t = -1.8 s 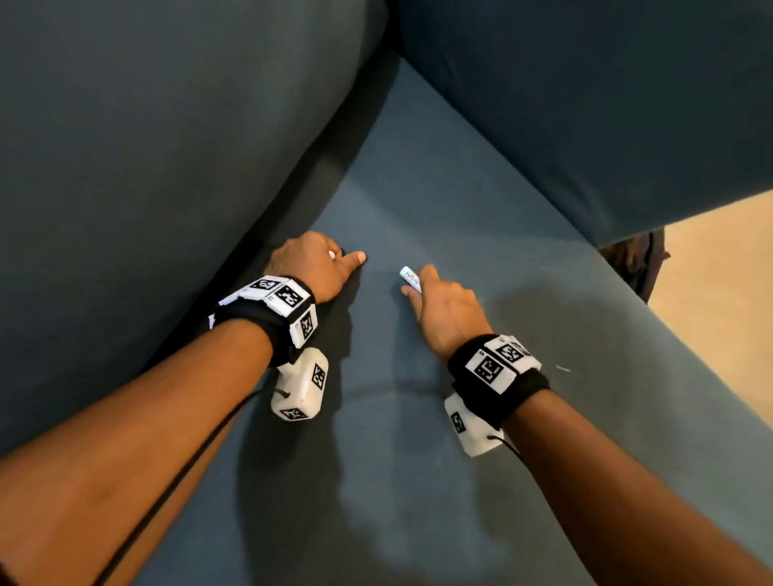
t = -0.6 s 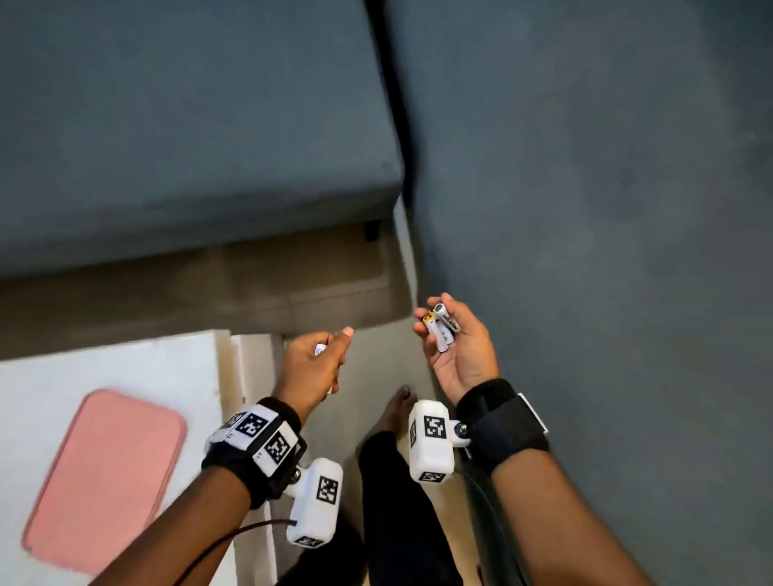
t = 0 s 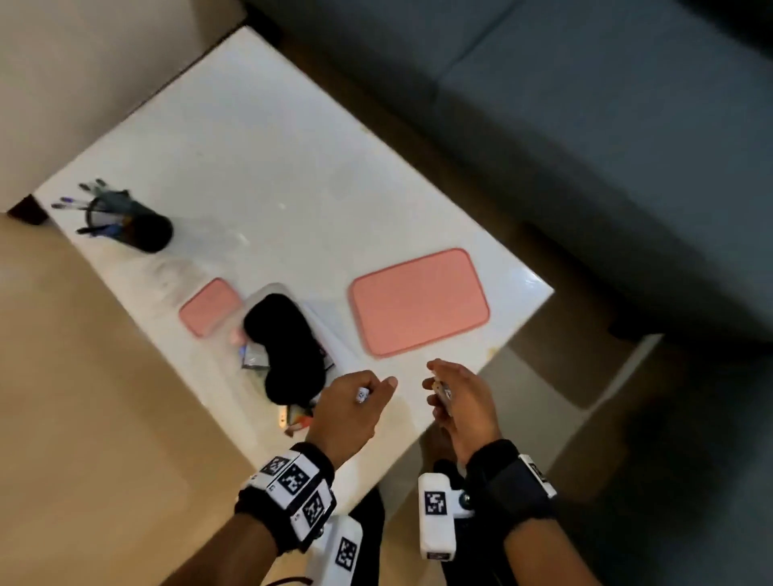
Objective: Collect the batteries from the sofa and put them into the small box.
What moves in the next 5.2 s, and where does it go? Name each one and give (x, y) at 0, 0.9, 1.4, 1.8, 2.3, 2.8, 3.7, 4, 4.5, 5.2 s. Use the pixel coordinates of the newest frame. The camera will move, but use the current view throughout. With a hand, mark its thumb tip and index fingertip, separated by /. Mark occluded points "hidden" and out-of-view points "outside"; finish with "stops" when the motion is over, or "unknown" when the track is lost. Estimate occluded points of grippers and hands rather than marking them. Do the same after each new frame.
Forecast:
bunch of batteries: (362, 394) (150, 341) (133, 304) (136, 315) (134, 301) (171, 275) (171, 278) (168, 282) (176, 276) (176, 276)
bunch of batteries: (442, 391) (277, 284) (187, 257) (183, 290) (191, 286) stops
left hand: (398, 377)/(379, 409) (162, 310)/(164, 325) (138, 284)/(134, 289) (131, 301)/(128, 300) (132, 289)/(127, 284) (171, 271)/(164, 257) (167, 282)/(155, 263) (156, 285)/(154, 265) (131, 283)/(129, 268) (181, 307)/(149, 276)
right hand: (439, 368)/(431, 371) (233, 285)/(236, 294) (163, 264)/(157, 264) (157, 286)/(155, 283) (161, 254)/(157, 254) (189, 258)/(188, 253) (186, 257)/(185, 253) (184, 258)/(185, 252) (186, 259)/(187, 254) (218, 298)/(209, 274)

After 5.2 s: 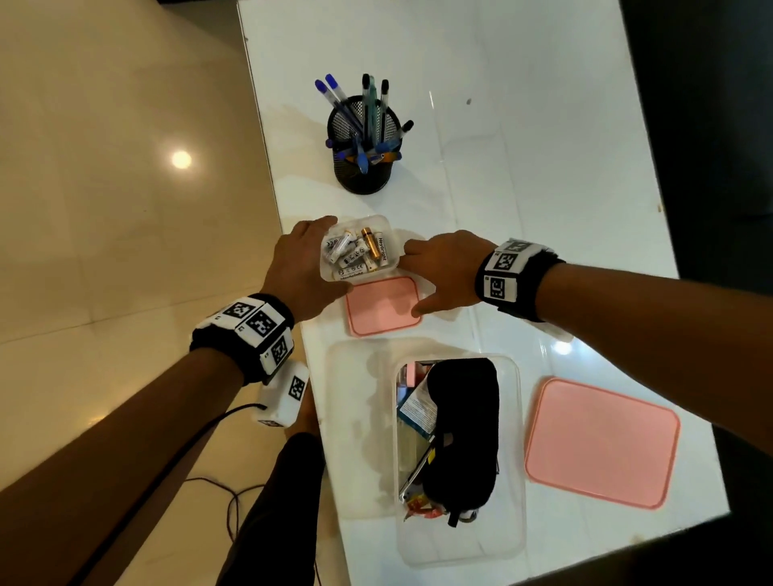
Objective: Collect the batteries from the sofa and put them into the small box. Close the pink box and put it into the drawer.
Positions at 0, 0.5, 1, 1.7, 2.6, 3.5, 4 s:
bunch of batteries: (360, 244) (329, 256) hidden hidden hidden hidden hidden
bunch of batteries: (356, 259) (329, 269) hidden hidden hidden hidden hidden
small clear plastic box: (360, 249) (331, 261) (365, 272) (365, 277) (363, 279) (471, 394) (418, 396)
small pink lid: (383, 304) (396, 289) (369, 262) (370, 271) (363, 274) (475, 390) (422, 393)
left hand: (355, 291)/(333, 223) (328, 300)/(301, 238) (361, 307)/(336, 232) (352, 308)/(344, 235) (347, 306)/(348, 238) (403, 381)/(419, 313) (400, 373)/(416, 353)
right hand: (411, 313)/(402, 266) (414, 295)/(413, 280) (398, 274)/(380, 226) (396, 308)/(375, 237) (391, 311)/(381, 248) (458, 451)/(504, 420) (409, 434)/(470, 385)

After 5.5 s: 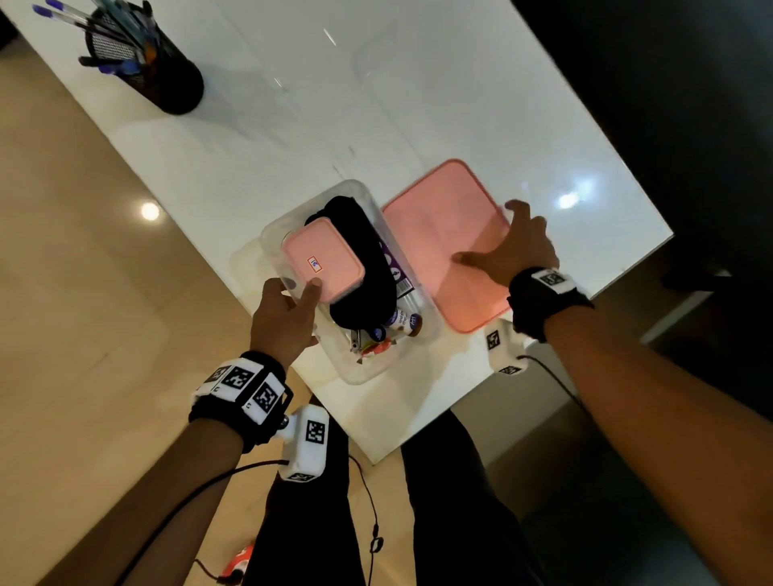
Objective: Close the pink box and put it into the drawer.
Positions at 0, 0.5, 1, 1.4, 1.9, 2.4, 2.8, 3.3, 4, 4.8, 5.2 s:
large clear box with stationery: (350, 280) (314, 298) (305, 289) (325, 290) (330, 282) (347, 253) (351, 257) (367, 255) (372, 256) (368, 250) (349, 259)
large pink lid: (454, 244) (372, 262) (349, 276) (349, 282) (350, 278) (366, 250) (363, 251) (374, 252) (375, 252) (366, 244) (361, 253)
left hand: (316, 278)/(301, 285) (274, 258)/(276, 262) (281, 242)/(280, 211) (286, 238)/(287, 207) (283, 233)/(290, 212) (281, 265)/(276, 237) (306, 302)/(313, 183) (307, 306)/(325, 187) (316, 314)/(326, 185) (325, 283)/(281, 196) (302, 275)/(301, 221)
right hand: (455, 258)/(505, 207) (338, 299)/(352, 289) (291, 335)/(296, 315) (289, 321)/(348, 232) (291, 323)/(347, 215) (335, 323)/(325, 196) (389, 336)/(404, 213) (420, 327)/(454, 208) (423, 330)/(448, 211) (426, 289)/(465, 252) (410, 305)/(443, 292)

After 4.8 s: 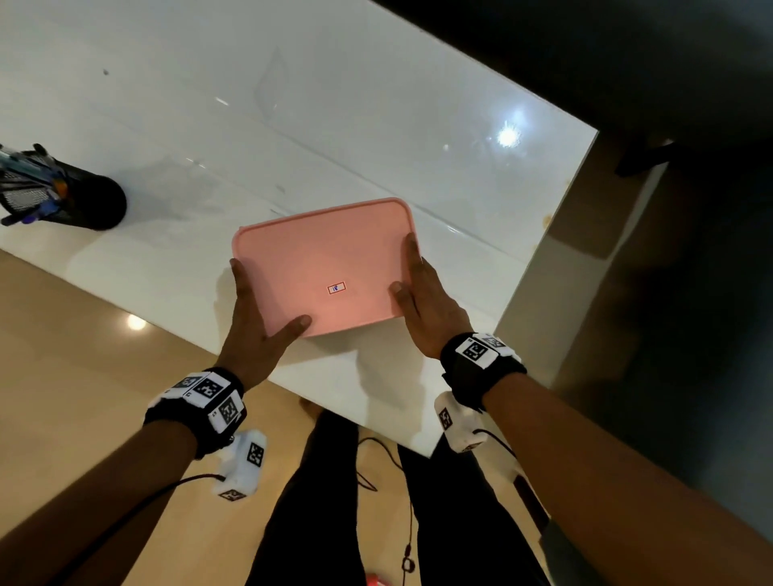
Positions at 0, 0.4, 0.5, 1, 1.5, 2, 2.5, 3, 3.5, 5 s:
large clear box with stationery: (326, 273) (327, 281) (308, 308) (202, 400) (127, 463) (145, 409) (120, 439) (205, 378) (218, 377) (238, 337)
large pink lid: (326, 267) (329, 275) (310, 304) (204, 397) (128, 460) (145, 406) (121, 437) (207, 374) (220, 374) (239, 334)
white table drawer: hidden hidden hidden hidden (260, 369) (273, 356) (254, 404) (247, 412) (250, 406) (287, 360)
left hand: (307, 318)/(232, 261) (282, 321)/(261, 273) (250, 340)/(243, 291) (129, 406)/(140, 354) (78, 477)/(103, 431) (95, 426)/(115, 389) (57, 455)/(92, 413) (167, 385)/(173, 361) (173, 382)/(187, 359) (194, 389)/(207, 357)
right hand: (397, 282)/(414, 235) (391, 302)/(416, 277) (366, 335)/(390, 320) (234, 450)/(275, 439) (226, 472)/(233, 452) (268, 370)/(297, 345) (220, 444)/(250, 417) (234, 455)/(244, 439) (231, 443)/(235, 440) (250, 393)/(285, 367)

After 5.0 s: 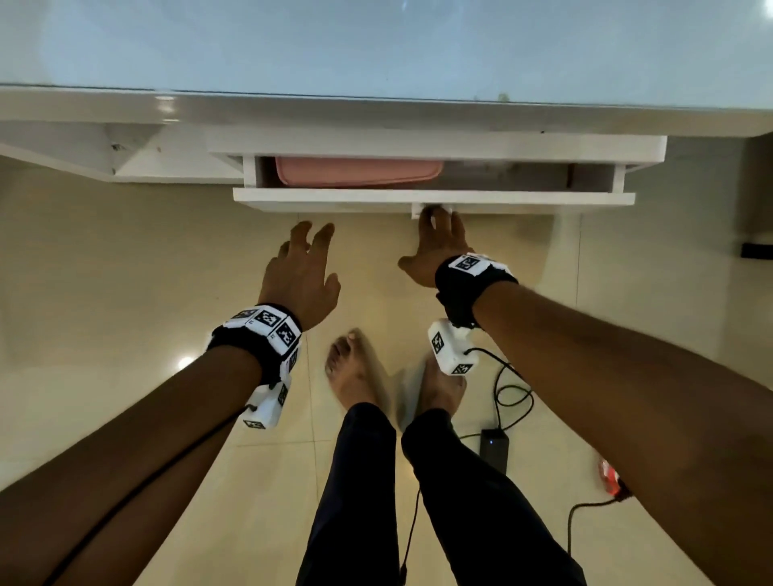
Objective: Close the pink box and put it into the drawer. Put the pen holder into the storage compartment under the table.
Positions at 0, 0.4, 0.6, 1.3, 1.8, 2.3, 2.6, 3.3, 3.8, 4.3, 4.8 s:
white table drawer: (432, 191) (428, 171) (438, 172) stops
black mesh pen holder with pens: outside outside outside outside outside (60, 189) (145, 245) (183, 122) (192, 134) (188, 110) (166, 126)
left hand: (333, 282)/(326, 232) (336, 285)/(339, 260) (322, 282)/(325, 268) outside outside (28, 237)/outside (159, 294)/(120, 248) (201, 152)/(155, 111) (212, 162)/(164, 121) (205, 145)/(144, 114) (210, 151)/(198, 145)
right hand: (402, 264)/(428, 213) (417, 231)/(428, 172) (401, 215)/(411, 183) (192, 50)/outside (152, 64)/outside (192, 122)/outside (235, 229)/(221, 168) (279, 170)/(268, 119) (284, 169)/(273, 125) (289, 168)/(270, 115) (291, 173)/(272, 120)

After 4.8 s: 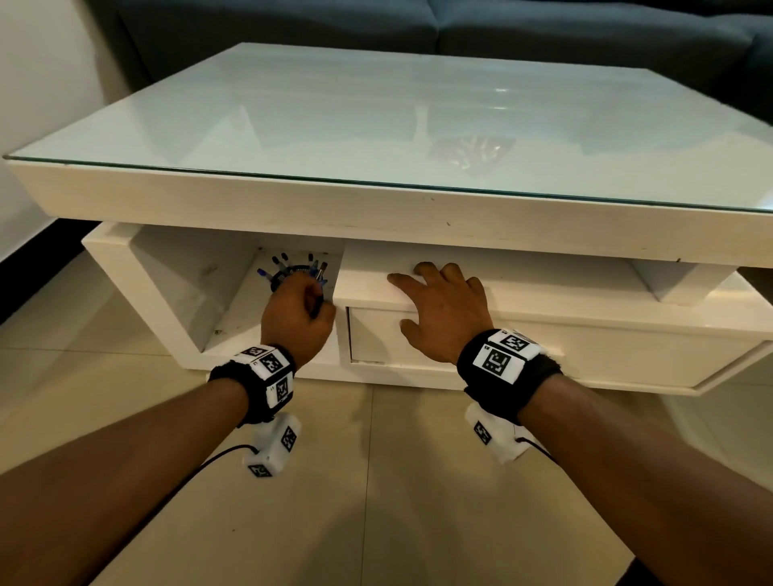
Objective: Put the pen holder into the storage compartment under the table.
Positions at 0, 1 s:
left hand: (326, 305)/(319, 298) (398, 330)/(407, 295)
right hand: (404, 320)/(397, 275) (470, 366)/(477, 300)

